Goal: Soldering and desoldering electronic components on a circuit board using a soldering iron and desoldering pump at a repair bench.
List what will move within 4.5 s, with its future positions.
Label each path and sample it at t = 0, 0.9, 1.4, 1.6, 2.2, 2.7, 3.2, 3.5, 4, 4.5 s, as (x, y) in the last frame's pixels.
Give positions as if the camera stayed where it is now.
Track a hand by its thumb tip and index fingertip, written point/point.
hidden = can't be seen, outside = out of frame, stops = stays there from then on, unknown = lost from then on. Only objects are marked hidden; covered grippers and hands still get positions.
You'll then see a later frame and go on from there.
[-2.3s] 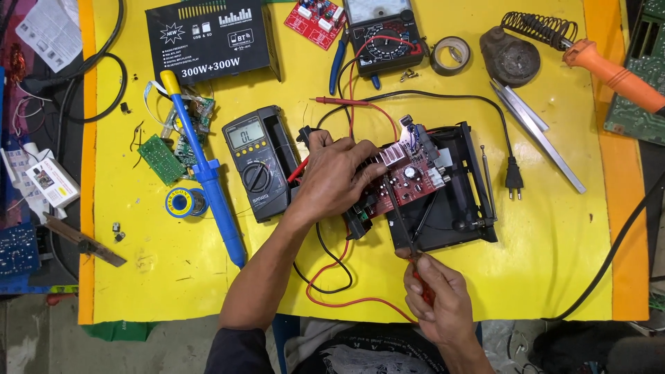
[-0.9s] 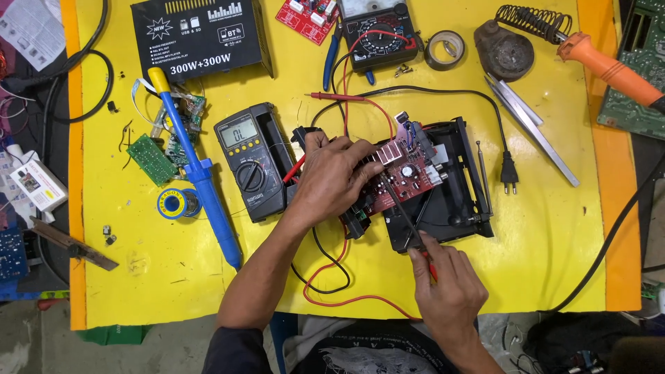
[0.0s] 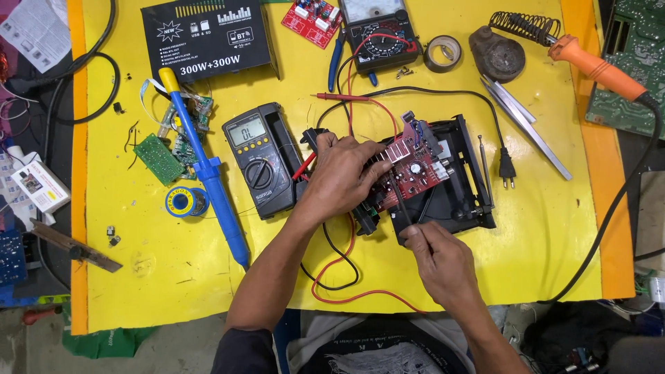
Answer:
red amplifier circuit board with black front panel: (398, 172) (400, 176) (399, 175) (400, 175) (400, 175) (400, 174) (396, 197) (407, 210) (412, 180) (420, 193)
red-handled screwdriver: (410, 226) (445, 243) (465, 195) (467, 194) (467, 193) (466, 195) (472, 219) (490, 211) (504, 216) (504, 229)
left hand: (391, 166)/(386, 148) (383, 176)/(384, 153) (382, 177)/(387, 150) (384, 178)/(387, 150) (388, 175)/(387, 155) (393, 175)/(392, 139) (398, 182)/(405, 160) (423, 180)/(432, 169) (433, 153)/(440, 155) (425, 169)/(429, 155)
right hand: (410, 234)/(407, 238) (425, 236)/(434, 234) (441, 188)/(451, 168) (443, 188)/(451, 170) (444, 187)/(452, 172) (441, 188)/(451, 176) (454, 214)/(450, 189) (473, 205)/(462, 178) (483, 204)/(469, 182) (501, 222)/(470, 195)

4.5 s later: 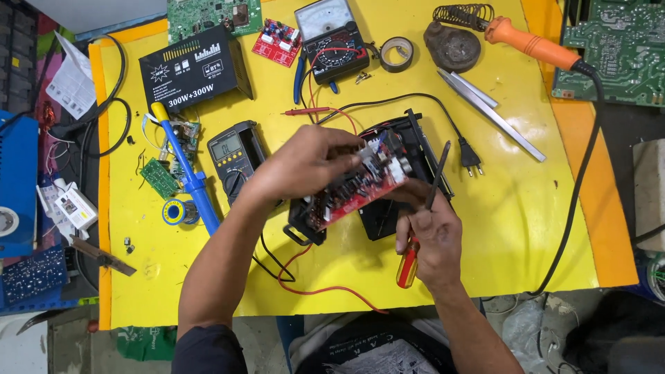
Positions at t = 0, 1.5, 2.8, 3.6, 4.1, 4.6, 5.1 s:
red amplifier circuit board with black front panel: (351, 185) (360, 177) (359, 177) (362, 176) (363, 179) (362, 178) (358, 173)
red-handled screwdriver: (427, 212) (390, 218) (388, 219) (389, 219) (393, 221) (399, 219) (384, 204)
left hand: (356, 163)/(365, 150) (333, 184)/(355, 170) (336, 180)/(359, 170) (340, 181)/(361, 167) (340, 183)/(363, 170) (344, 182)/(361, 170) (345, 188)/(353, 176)
right hand: (417, 205)/(399, 183) (384, 224)/(386, 210) (383, 218)/(380, 208) (381, 214)/(387, 215) (382, 213)/(386, 216) (382, 210)/(381, 209) (358, 190)/(359, 175)

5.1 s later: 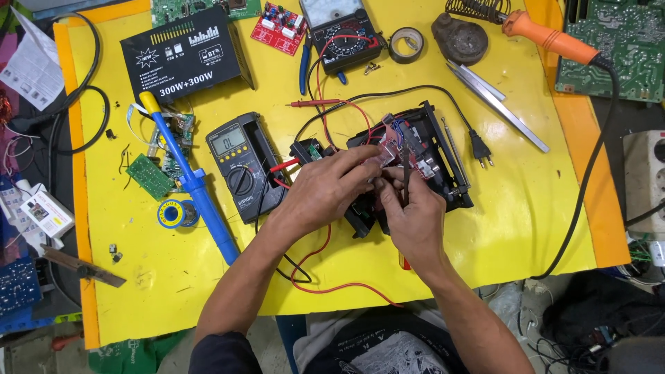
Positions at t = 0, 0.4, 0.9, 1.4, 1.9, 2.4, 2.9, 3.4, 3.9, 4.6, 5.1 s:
red-handled screwdriver: (406, 197) (422, 205) (466, 100) (495, 141) (489, 175) stops
small black multi-pin IC chip: hidden hidden hidden hidden hidden hidden hidden hidden (400, 185) (405, 239) (395, 245)
left hand: (371, 182)/(382, 169) (378, 196)/(390, 185) (371, 173)/(375, 161) (363, 183)/(364, 170) (359, 188)/(360, 163) (361, 185)/(362, 162) (361, 183)/(362, 163) (361, 183)/(363, 164) (360, 184)/(361, 164) (401, 251)/(407, 236) (396, 254)/(394, 232)
right hand: (383, 183)/(383, 168) (388, 190)/(392, 175) (439, 71)/(450, 73) (469, 116)/(482, 123) (421, 176)/(425, 173) (371, 173)/(387, 171) (371, 169)/(386, 167) (370, 169)/(385, 169) (392, 189)/(407, 182) (409, 243)/(405, 237) (415, 243)/(404, 244)

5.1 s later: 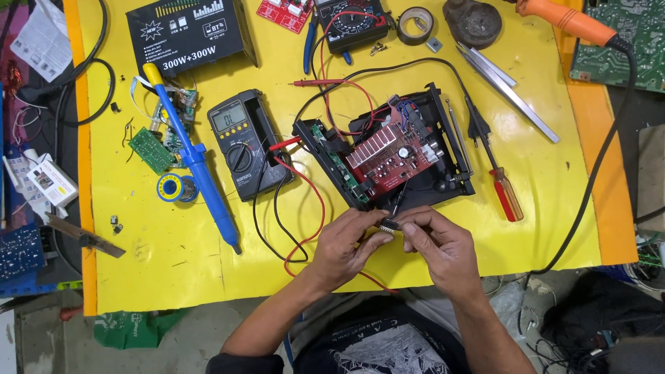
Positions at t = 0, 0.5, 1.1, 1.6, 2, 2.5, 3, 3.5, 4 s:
small black multi-pin IC chip: (390, 225) (372, 223) (329, 195) (330, 194) (332, 193) (334, 200) stops
left hand: (390, 236)/(389, 212) (378, 229)/(370, 210) (338, 199)/(327, 186) (340, 197)/(327, 185) (344, 201)/(330, 187) stops
right hand: (410, 224)/(398, 226) (419, 158)/(433, 136) (419, 161)/(433, 141) (418, 161)/(432, 140) (421, 171)/(442, 144) (372, 209)/(346, 187) (378, 200)/(352, 187) (428, 183)/(420, 168) (427, 181)/(421, 169)

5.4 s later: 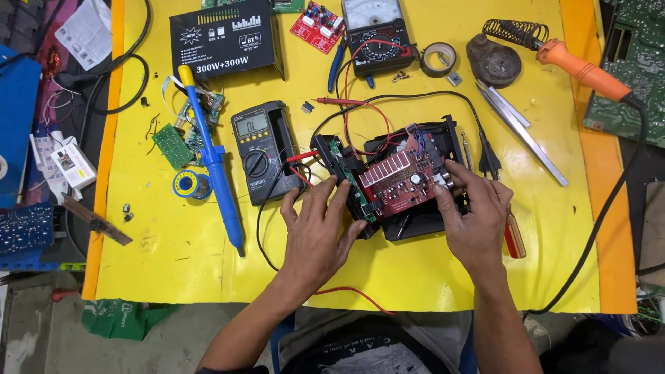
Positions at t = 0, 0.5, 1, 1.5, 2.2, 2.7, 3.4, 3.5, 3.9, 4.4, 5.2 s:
red amplifier circuit board with black front panel: (393, 181) (393, 180) (396, 185) (403, 210) (378, 183) (381, 209) (372, 222) (369, 223) (370, 221) (367, 221) (365, 219)
orange soldering iron: (569, 65) (569, 65) (569, 65) (569, 65) (569, 65) (569, 65) (574, 63) (579, 60) (606, 83) (492, 225) (478, 226)
left hand: (366, 223)/(349, 184) (373, 239)/(377, 177) (372, 245)/(366, 195) (388, 288)/(368, 221) (308, 149)/(331, 161) (333, 212)/(361, 188) (365, 214)/(368, 206) stops
right hand: (438, 186)/(448, 165) (440, 189)/(448, 168) (445, 190)/(448, 172) (470, 191)/(463, 174) (436, 169)/(441, 128) (410, 176)/(399, 146) (605, 91)/(607, 99) (624, 81)/(634, 63) (620, 89)/(623, 83) (491, 236)/(494, 217) (478, 228)/(476, 217)

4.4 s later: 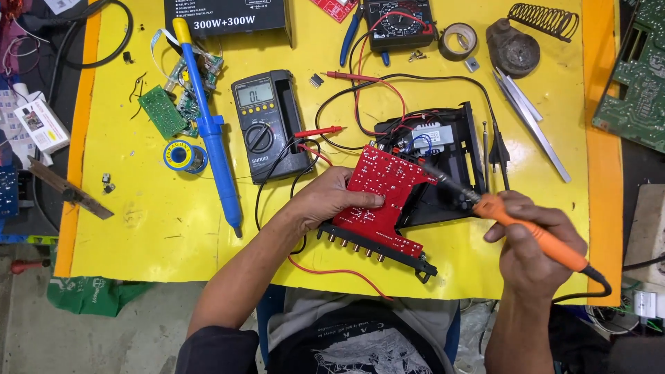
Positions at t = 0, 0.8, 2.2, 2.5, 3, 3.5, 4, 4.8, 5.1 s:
orange soldering iron: (505, 216) (484, 215) (480, 213) (482, 212) (481, 211) (482, 215) (613, 156) (585, 135) (518, 187)
right hand: (512, 227)/(514, 209) (492, 219)/(490, 207) (485, 221)/(488, 213) (486, 210)/(483, 202) (487, 211)/(484, 203) (490, 217)/(489, 207) (628, 157)/(626, 150) (603, 142)/(603, 127) (510, 212)/(521, 185)

